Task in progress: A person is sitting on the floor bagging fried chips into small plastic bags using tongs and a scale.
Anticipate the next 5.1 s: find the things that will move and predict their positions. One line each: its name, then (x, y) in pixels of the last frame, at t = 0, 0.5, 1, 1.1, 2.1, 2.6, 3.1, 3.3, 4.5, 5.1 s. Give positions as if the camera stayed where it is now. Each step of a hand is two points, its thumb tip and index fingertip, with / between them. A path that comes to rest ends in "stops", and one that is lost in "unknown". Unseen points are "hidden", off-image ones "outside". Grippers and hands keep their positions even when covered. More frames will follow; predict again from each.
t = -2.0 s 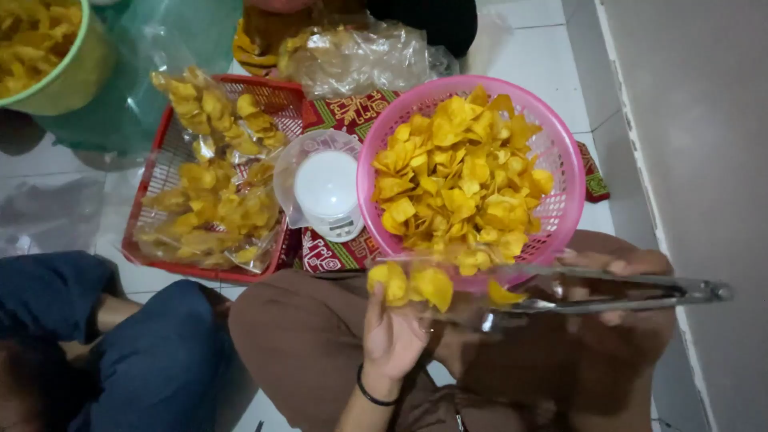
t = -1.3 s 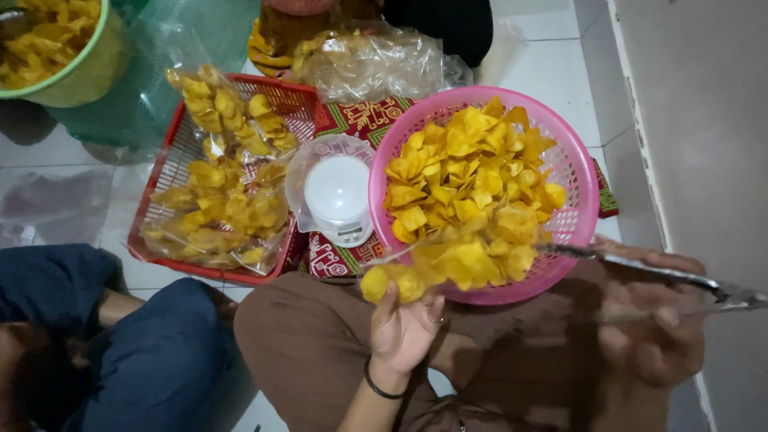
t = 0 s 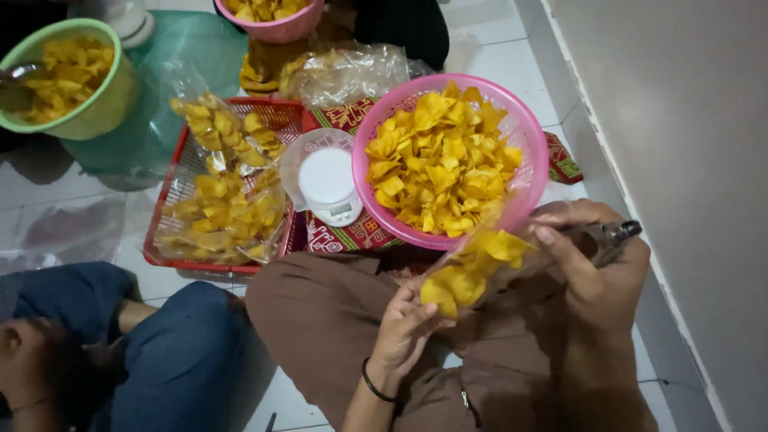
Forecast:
metal tongs: (596, 244) (547, 322) (581, 109) (581, 104) (526, 152) (515, 200) (531, 183) (493, 204) (558, 188) (537, 188)
small plastic bag of chips: (478, 266) (474, 303) (470, 154) (455, 148) (407, 172) stops
left hand: (433, 308)/(433, 286) (490, 354)/(457, 253) (442, 206)/(454, 181) (445, 186)/(447, 166) (419, 185)/(406, 161) (415, 184)/(409, 160) (413, 183)/(412, 158) (417, 185)/(415, 158) (412, 186)/(410, 160) (415, 182)/(405, 152)
right hand: (543, 236)/(548, 225) (495, 326)/(496, 312) (548, 101)/(557, 92) (551, 91)/(557, 85) (493, 148)/(499, 141) (474, 213)/(496, 172) (500, 200)/(519, 166) (464, 227)/(480, 185) (527, 200)/(560, 163) (499, 200)/(514, 178)

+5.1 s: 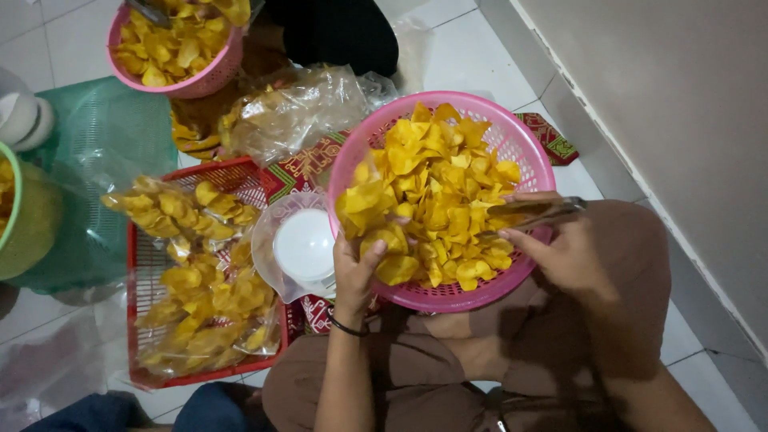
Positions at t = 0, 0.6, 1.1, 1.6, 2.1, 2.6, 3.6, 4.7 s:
metal tongs: (538, 212) (559, 201) (552, 206) (594, 195) (620, 185) (615, 169) (552, 177) (544, 189)
small plastic bag of chips: (374, 226) (380, 217) (380, 215) (390, 211) (431, 212) (451, 232) (250, 248) (296, 229)
left hand: (390, 244)/(367, 203) (404, 245)/(382, 201) (403, 247)/(382, 204) (416, 253)/(394, 211) (440, 274)/(426, 244) (448, 289)/(438, 239) (258, 250)/(230, 227) (264, 294)/(256, 296)
right hand: (496, 236)/(506, 204) (516, 218)/(524, 201) (509, 231)/(518, 213) (549, 205)/(552, 186) (556, 198)/(599, 158) (557, 229)/(539, 186) (520, 195)/(532, 162) (516, 204)/(527, 170)

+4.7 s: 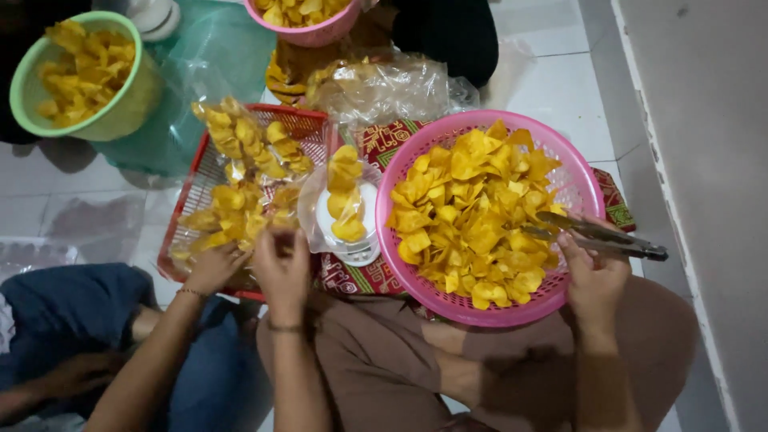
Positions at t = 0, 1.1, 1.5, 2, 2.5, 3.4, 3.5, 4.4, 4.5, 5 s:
metal tongs: (596, 238) (589, 246) (586, 242) (585, 244) (580, 243) (561, 241) (561, 242) (558, 247) (557, 248) (551, 253)
small plastic bag of chips: (346, 192) (346, 192) (346, 192) (346, 192) (346, 192) (343, 182) (343, 181) (344, 182) (338, 179) (234, 159)
left hand: (301, 236)/(294, 235) (369, 282)/(355, 256) (383, 290)/(358, 252) (372, 279)/(364, 254) (404, 301)/(376, 255) (339, 124)/(316, 116) (334, 124)/(315, 105) (332, 128)/(331, 126) (320, 125)/(319, 123) (160, 133)/(156, 135)
right hand: (562, 242)/(586, 214) (550, 250)/(579, 220) (548, 247)/(576, 216) (549, 249)/(578, 218) (548, 251)/(577, 217) (520, 247)/(559, 216) (520, 247)/(559, 216) (515, 250)/(551, 220) (516, 250)/(552, 221) (518, 258)/(554, 224)

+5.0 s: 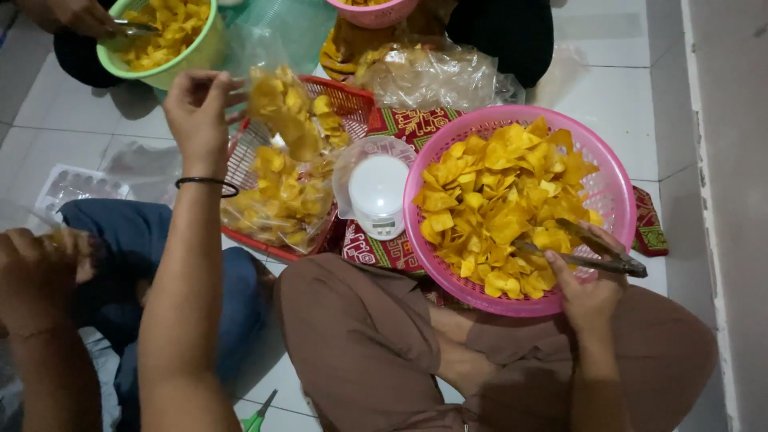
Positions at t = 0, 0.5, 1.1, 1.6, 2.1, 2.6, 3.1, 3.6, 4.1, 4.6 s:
metal tongs: (584, 253) (584, 254) (623, 279) (562, 352) (517, 355) (766, 129) (600, 195) (605, 186) (622, 187) (656, 173)
small plastic bag of chips: (286, 114) (282, 183) (276, 180) stops
empty clear plastic bag: hidden hidden hidden hidden hidden hidden hidden hidden (596, 218) (615, 220)
left hand: (223, 78)/(219, 80) (269, 147)/(266, 141) (318, 196)/(304, 167) (483, 378)/(450, 256) (406, 297)/(435, 290) (518, 311)/(520, 256) (518, 319)/(519, 265) (511, 307)/(518, 264) stops
right hand: (548, 254)/(593, 224) (536, 249)/(582, 224) (560, 273)/(623, 241) (563, 401)/(549, 310) (533, 425)/(515, 323) (714, 125)/(717, 137) (583, 220)/(602, 215) (610, 214)/(610, 214) (632, 215)/(633, 205) (620, 181)/(660, 196)

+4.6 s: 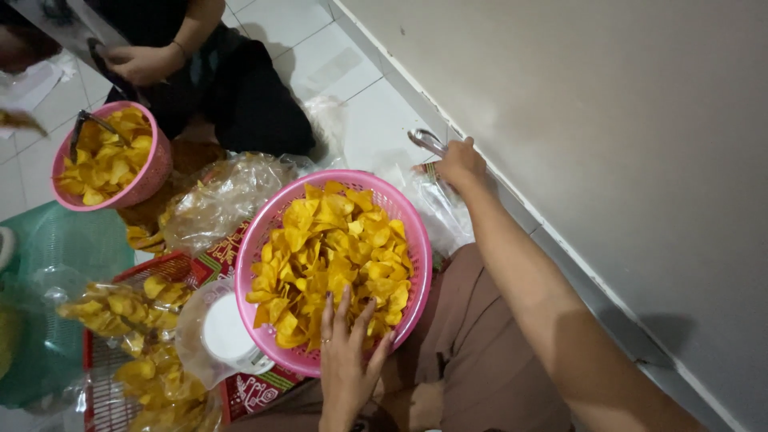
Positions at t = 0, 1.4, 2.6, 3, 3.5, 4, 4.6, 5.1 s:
metal tongs: (432, 150) (489, 215) (442, 296) (445, 288) (418, 289) (421, 294) (431, 340) (423, 344)
empty clear plastic bag: (438, 198) (380, 236) (360, 314) (380, 380) (379, 406) (375, 356) (368, 368) (354, 369)
left hand: (393, 336)/(374, 301) (323, 341)/(347, 289) (345, 336)/(348, 328) (366, 370)/(365, 375) (378, 388)/(379, 392) (353, 370)/(335, 391) (328, 365)/(325, 345) (318, 358)/(316, 339)
right hand: (415, 172)/(450, 161) (445, 249)/(442, 227) (440, 326)/(427, 278) (420, 321)/(409, 296) (411, 322)/(399, 299) (432, 316)/(410, 288) (452, 360)/(437, 331) (445, 379)/(415, 317)

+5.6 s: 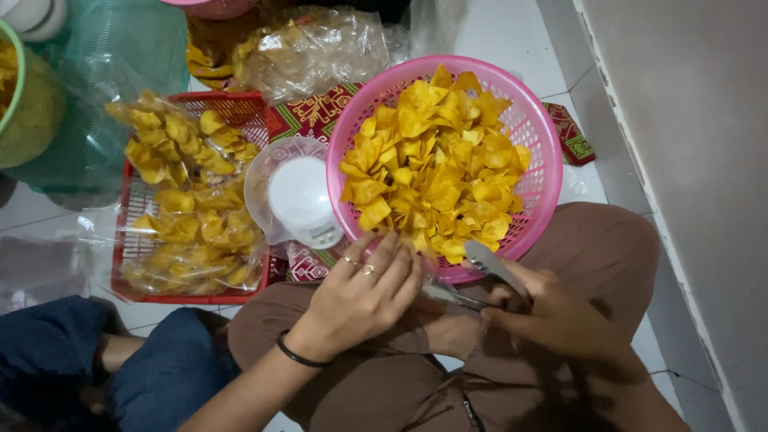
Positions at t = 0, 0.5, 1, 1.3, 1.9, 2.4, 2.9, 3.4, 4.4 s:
metal tongs: (482, 283) (494, 270) (435, 305) (439, 311) (427, 304) (426, 289) (420, 298) (433, 271) (489, 279)
empty clear plastic bag: (420, 274) (433, 266) (357, 262) (373, 272) (384, 255) (384, 255) (387, 252) (390, 247) (306, 293)
left hand: (412, 270)/(418, 250) (454, 305)/(465, 277) (405, 294)/(386, 253) (372, 267)/(362, 242) (400, 266)/(384, 246) (399, 265)/(381, 234) (426, 268)/(415, 241) (446, 281)/(436, 252) (313, 272)/(319, 259)
right hand: (489, 321)/(471, 263) (479, 306)/(463, 282) (461, 325)/(441, 271) (467, 328)/(447, 280) (464, 341)/(442, 288) (463, 327)/(459, 292) (453, 326)/(452, 310) (458, 309)/(465, 283) (503, 296)/(491, 295)

